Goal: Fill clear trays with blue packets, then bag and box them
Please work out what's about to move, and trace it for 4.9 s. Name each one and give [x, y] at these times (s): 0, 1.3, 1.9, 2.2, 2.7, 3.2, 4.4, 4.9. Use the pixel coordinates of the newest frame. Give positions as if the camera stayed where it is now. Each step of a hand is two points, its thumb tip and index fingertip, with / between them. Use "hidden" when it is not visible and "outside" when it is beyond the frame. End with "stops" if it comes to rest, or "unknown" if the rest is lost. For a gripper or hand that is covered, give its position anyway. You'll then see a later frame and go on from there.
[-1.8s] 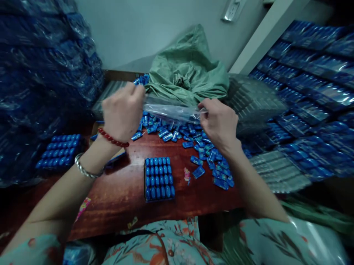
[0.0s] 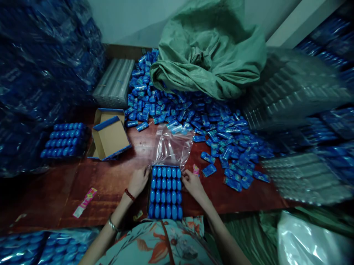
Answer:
cardboard box filled with blue packets: [165, 193] [165, 193] [165, 161] [169, 150] [168, 140] [166, 137] [162, 140] [163, 136]
clear plastic bag: [172, 148] [164, 189] [165, 165] [168, 147] [169, 133] [166, 130] [165, 132] [164, 134]
left hand: [149, 169]/[150, 171] [135, 234]/[142, 222] [147, 183]/[148, 185] [145, 139]/[147, 141] [150, 116]/[151, 115] [145, 112]/[148, 109] [140, 112]/[147, 114] [138, 111]/[145, 114]
right hand: [182, 175]/[182, 176] [188, 229]/[184, 222] [183, 179]/[181, 185] [193, 139]/[192, 146] [193, 98]/[190, 106] [187, 94]/[187, 102] [273, 46]/[257, 44] [173, 160]/[160, 140]

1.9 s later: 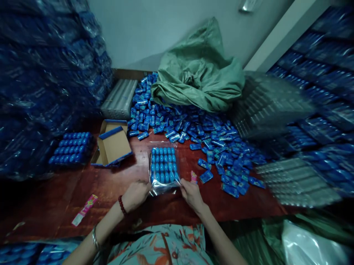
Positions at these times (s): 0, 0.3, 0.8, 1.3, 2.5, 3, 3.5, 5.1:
cardboard box filled with blue packets: [164, 166] [165, 154] [163, 143] [158, 138] [148, 138] [147, 132] [161, 136] [157, 160]
clear plastic bag: [164, 170] [167, 150] [167, 138] [164, 136] [164, 136] [163, 138] [167, 142] [161, 166]
left hand: [147, 188]/[148, 191] [147, 143]/[149, 145] [151, 124]/[152, 124] [148, 120]/[150, 118] [144, 120]/[149, 122] [142, 119]/[148, 122] [156, 161]/[166, 162] [146, 145]/[157, 156]
right hand: [182, 183]/[180, 189] [187, 142]/[187, 149] [186, 110]/[184, 116] [181, 106]/[182, 113] [235, 76]/[225, 74] [171, 163]/[160, 144] [182, 154]/[179, 137] [177, 154]/[173, 154]

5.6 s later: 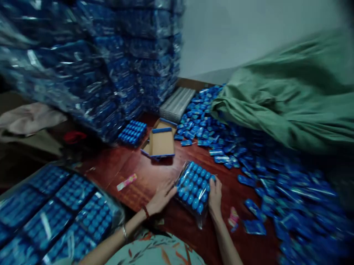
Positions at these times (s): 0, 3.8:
left hand: [174, 186]/[176, 180] [139, 136]/[125, 128]
right hand: [213, 179]/[211, 175] [171, 154]/[176, 147]

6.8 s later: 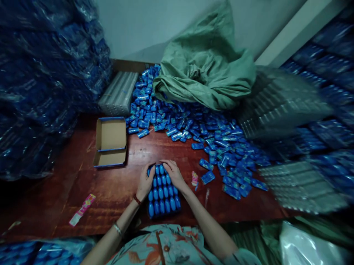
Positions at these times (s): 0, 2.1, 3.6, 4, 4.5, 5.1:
clear tray of blue packets: [163, 192] hidden [162, 201] stops
shallow blue cardboard box: [163, 197] hidden [162, 203] stops
clear plastic bag: hidden [172, 156] [170, 129] [169, 150] [164, 155] [165, 155]
left hand: [155, 164]/[156, 160] [162, 166]/[163, 162] [153, 144]/[155, 147] [154, 162]/[157, 165] [149, 166]/[152, 166] [149, 175]/[148, 172]

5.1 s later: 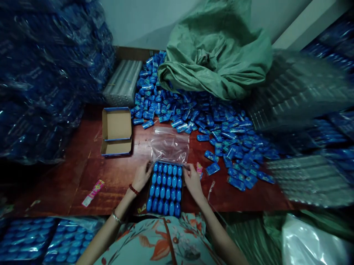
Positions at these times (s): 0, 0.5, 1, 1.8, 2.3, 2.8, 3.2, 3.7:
clear tray of blue packets: [165, 189] [165, 189] [165, 189] [161, 157] [167, 166] [173, 145] [170, 148] [166, 149]
shallow blue cardboard box: [165, 191] [165, 191] [165, 191] [162, 160] [168, 173] [172, 159] [169, 162] [166, 163]
clear plastic bag: [170, 146] [175, 148] [166, 181] [163, 156] [168, 162] [173, 149] [170, 149] [167, 152]
left hand: [153, 166]/[153, 162] [153, 164]/[151, 168] [134, 229]/[138, 218] [138, 178]/[143, 181] [136, 171]/[133, 178] [136, 141]/[136, 149] [131, 233]/[135, 232] [150, 141]/[144, 126]
right hand: [185, 168]/[182, 167] [187, 172]/[185, 175] unknown

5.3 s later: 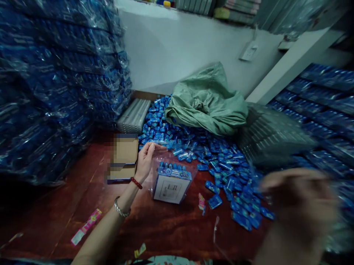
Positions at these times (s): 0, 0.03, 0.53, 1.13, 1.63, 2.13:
clear tray of blue packets: [173, 172] [173, 173] [171, 176] [175, 179] [173, 171] [160, 177]
shallow blue cardboard box: [171, 186] [171, 187] [172, 189] [177, 191] [174, 187] [161, 189]
clear plastic bag: [171, 177] [172, 177] [177, 178] [177, 187] [173, 184] [161, 185]
left hand: [155, 144]/[159, 148] [155, 144]/[159, 148] [161, 193]/[170, 194] [157, 210]/[164, 213] [157, 201]/[159, 199] unknown
right hand: [240, 183]/[224, 166] [226, 189]/[210, 171] [177, 185]/[169, 171] [198, 183]/[196, 188] [191, 172]/[190, 175] [179, 179]/[177, 188]

